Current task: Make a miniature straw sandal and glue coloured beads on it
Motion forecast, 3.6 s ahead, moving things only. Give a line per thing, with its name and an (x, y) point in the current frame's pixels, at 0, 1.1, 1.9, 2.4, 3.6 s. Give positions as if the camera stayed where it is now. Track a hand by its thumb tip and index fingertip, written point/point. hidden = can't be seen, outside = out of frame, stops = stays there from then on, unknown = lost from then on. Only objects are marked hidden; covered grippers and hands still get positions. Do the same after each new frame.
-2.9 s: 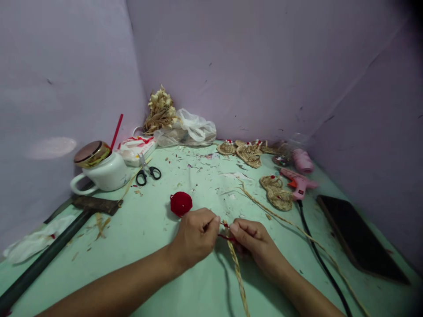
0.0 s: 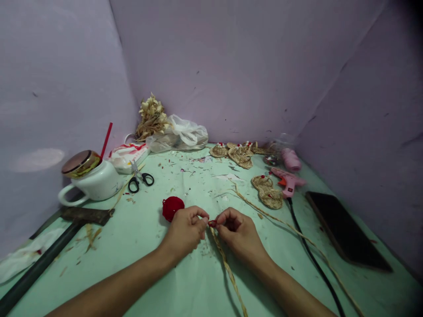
braided straw cord: (229, 269) (231, 272) (227, 275) (226, 281) (230, 284)
short piece of red yarn: (212, 224) (214, 225) (211, 226) (211, 231) (209, 233)
left hand: (209, 219)/(209, 221) (211, 226)/(214, 232) (208, 228)/(211, 231) (207, 230)/(208, 236) (193, 232)/(196, 239)
right hand: (217, 227)/(218, 226) (215, 228)/(218, 222) (215, 229)/(215, 229) (214, 232)/(219, 230) (218, 234)/(233, 232)

